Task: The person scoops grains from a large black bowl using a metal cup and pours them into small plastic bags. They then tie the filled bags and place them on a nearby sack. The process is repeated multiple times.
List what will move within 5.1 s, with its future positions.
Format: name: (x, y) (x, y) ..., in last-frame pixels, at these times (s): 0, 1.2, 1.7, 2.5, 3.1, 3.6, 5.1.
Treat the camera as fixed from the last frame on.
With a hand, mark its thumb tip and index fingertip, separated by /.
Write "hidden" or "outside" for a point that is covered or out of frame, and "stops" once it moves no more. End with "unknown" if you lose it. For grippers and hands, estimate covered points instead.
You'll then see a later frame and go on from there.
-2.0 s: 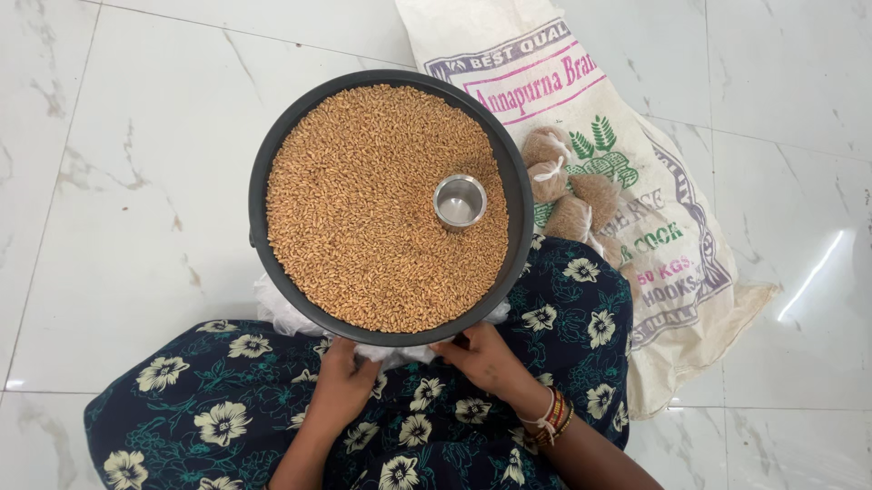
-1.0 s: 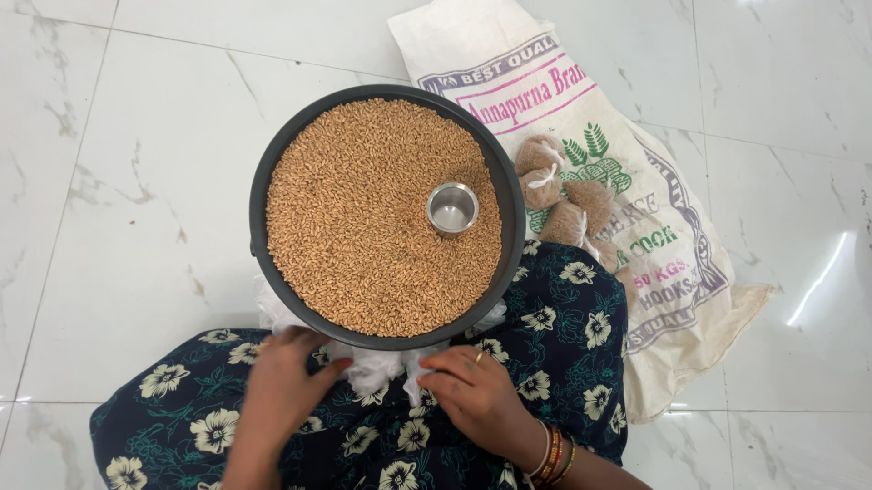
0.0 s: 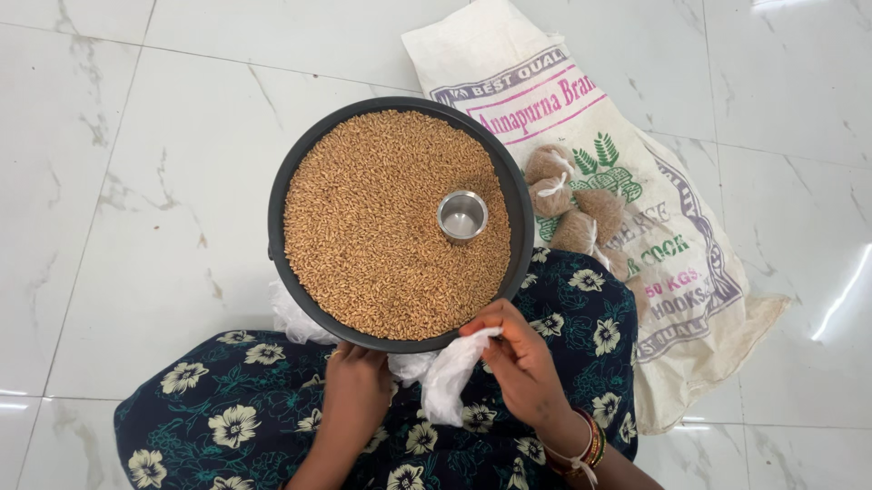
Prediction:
small steel cup: (462, 216) (462, 216) (462, 216) (462, 216) (462, 216) (462, 216) (433, 266)
small clear plastic bag: (451, 373) (422, 247) (411, 256) (438, 235) (418, 277) (414, 264) (322, 238)
left hand: (379, 368)/(385, 346) (350, 268)/(357, 278) (337, 252)/(341, 256) (439, 307)/(415, 278) (359, 271)/(350, 267) (394, 278)/(394, 252) (287, 262)/(291, 236)
right hand: (483, 347)/(465, 337) (502, 227)/(487, 211) (461, 279)/(444, 252) (421, 298)/(438, 264) (469, 244)/(466, 240) (436, 284)/(431, 285) (416, 288)/(423, 255)

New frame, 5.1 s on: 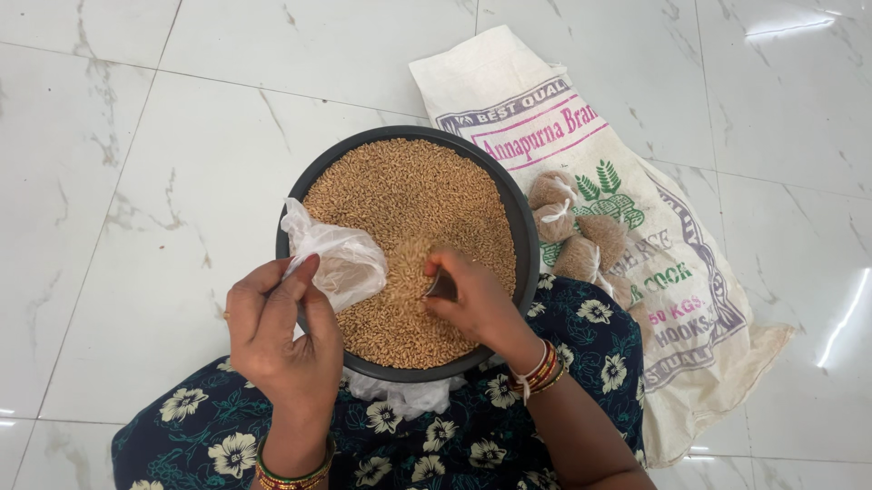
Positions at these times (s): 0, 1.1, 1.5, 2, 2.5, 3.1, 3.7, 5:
small steel cup: (441, 284) (452, 274) (441, 284) (451, 289) (425, 369) (405, 319) (460, 322) (408, 348)
small clear plastic bag: (337, 259) (377, 251) (377, 261) (400, 271) (374, 259) (365, 253) (391, 255) (369, 278)
left hand: (303, 281)/(307, 256) (400, 305)/(391, 247) (413, 320)/(410, 252) (384, 305)/(385, 239) (352, 289)/(342, 218) (342, 284)/(328, 212) (367, 288)/(367, 223) (345, 325)/(336, 255)
right hand: (425, 307)/(431, 274) (448, 312)/(466, 234) (435, 309)/(434, 265) (433, 318)/(449, 253) (430, 376)/(405, 352) (401, 318)/(394, 291) (456, 321)/(443, 298) (392, 357)/(371, 337)

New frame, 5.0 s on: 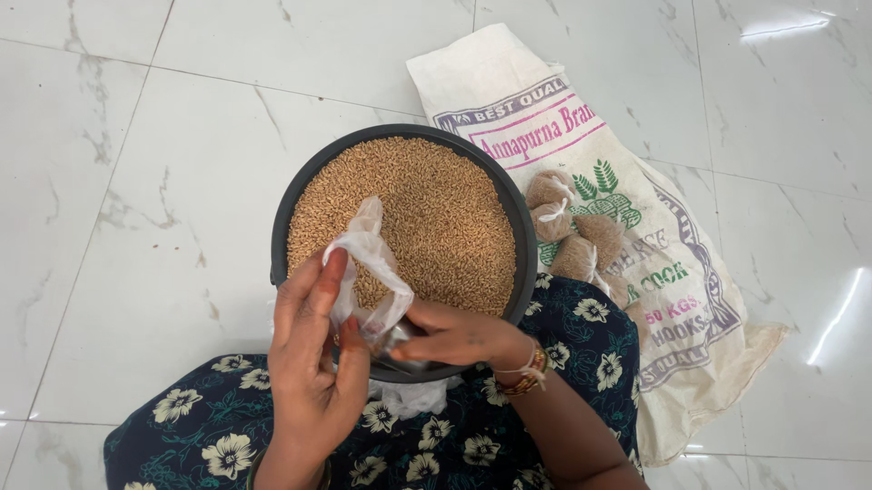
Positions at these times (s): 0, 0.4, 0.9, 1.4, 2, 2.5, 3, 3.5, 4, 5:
small steel cup: (406, 347) (409, 281) (459, 311) (431, 286) (452, 262) (431, 289) (418, 289) (455, 255) (456, 279) (458, 284)
small clear plastic bag: (368, 276) (368, 283) (368, 286) (368, 287) (370, 287) (393, 289) (396, 276) (388, 292) (386, 292) (395, 278)
left hand: (343, 324)/(335, 253) (348, 332)/(342, 250) (346, 321)/(342, 241) (347, 321)/(342, 242) (348, 322)/(344, 244) (381, 322)/(386, 251) (370, 316)/(383, 247) (364, 317)/(376, 246) (358, 315)/(371, 243) (372, 331)/(389, 296)
right hand: (390, 356)/(368, 335) (398, 279)/(409, 260) (444, 326)/(461, 297) (411, 297)/(440, 274) (431, 290)/(457, 224) (423, 324)/(442, 264) (409, 330)/(383, 310) (438, 285)/(466, 266) (450, 306)/(460, 299) (433, 271)/(409, 252)

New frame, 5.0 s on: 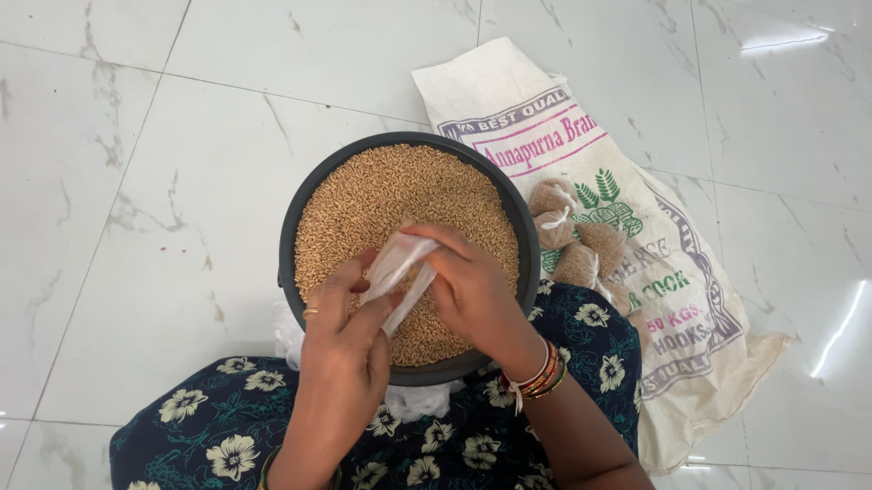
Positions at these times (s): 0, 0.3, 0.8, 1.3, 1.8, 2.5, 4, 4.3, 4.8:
small clear plastic bag: (399, 278) (417, 257) (431, 279) (431, 289) (442, 300) (448, 329) (465, 331) (491, 407) (464, 378)
left hand: (376, 330)/(393, 294) (409, 320)/(382, 285) (386, 296)/(380, 288) (367, 296)/(370, 293) (376, 308)/(396, 301) (422, 327)/(430, 311) (483, 393)/(491, 374) (488, 379)/(489, 369) (464, 342)/(467, 337)
right hand: (436, 270)/(412, 251) (458, 259)/(439, 232) (487, 284)/(473, 270) (483, 278)/(489, 271) (492, 270)/(505, 274) (496, 334)/(484, 321) (505, 371)/(500, 367) (494, 392)/(511, 395) (468, 358)/(485, 353)

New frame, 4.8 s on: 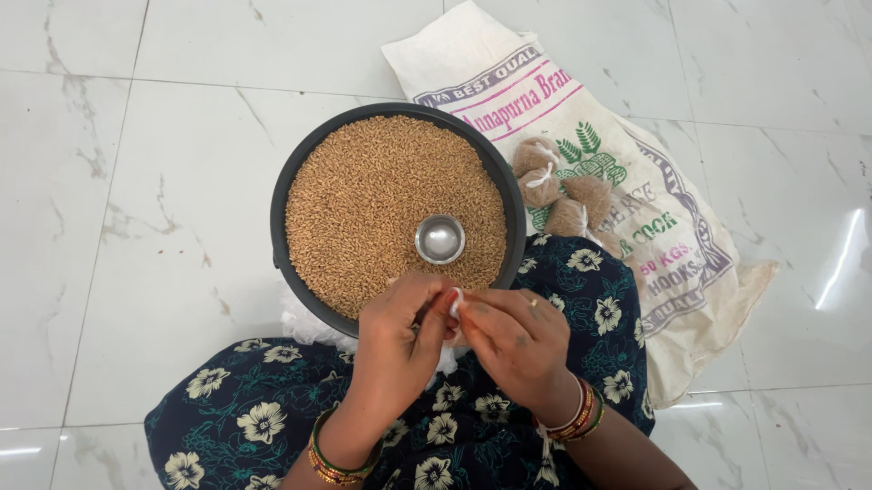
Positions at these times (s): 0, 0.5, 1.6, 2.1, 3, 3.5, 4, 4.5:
small clear plastic bag: (454, 331) (443, 290) (451, 248) (445, 238) (581, 216) (646, 230) (614, 215) (615, 218)
left hand: (450, 297)/(453, 293) (479, 334)/(475, 287) (438, 312)/(438, 298) (401, 295)/(400, 278) (424, 336)/(426, 319) (481, 427)/(491, 412) (459, 362)/(466, 335) (445, 339)/(439, 327)
right hand: (456, 313)/(471, 305) (477, 315)/(458, 311) (464, 315)/(471, 305) (488, 299)/(495, 295) (597, 213)/(591, 196) (660, 213)/(680, 211) (624, 192)/(641, 184) (485, 323)/(501, 307)

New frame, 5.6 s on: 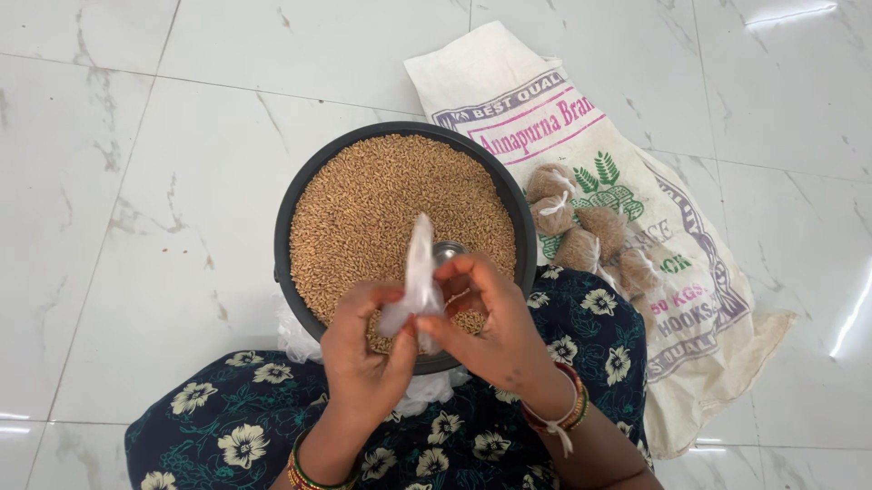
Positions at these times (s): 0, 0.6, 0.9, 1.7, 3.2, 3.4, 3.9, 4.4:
small steel cup: (448, 260) (448, 260) (448, 260) (448, 260) (452, 265) (447, 265) (436, 268) (426, 271)
small clear plastic bag: (418, 282) (444, 254) (430, 274) (455, 297) (405, 292) (400, 302) (377, 291) (355, 288)
left hand: (403, 321)/(392, 293) (429, 316)/(396, 293) (428, 312)/(419, 309) (441, 324)/(420, 316) (382, 311)/(380, 256) (373, 310)/(382, 261) (350, 301)/(356, 250) (325, 300)/(333, 249)
right hand: (426, 324)/(435, 281) (443, 294)/(444, 267) (435, 321)/(429, 282) (480, 277)/(498, 258) (467, 308)/(449, 274) (443, 297)/(449, 284) (459, 284)/(439, 280) (422, 304)/(440, 293)

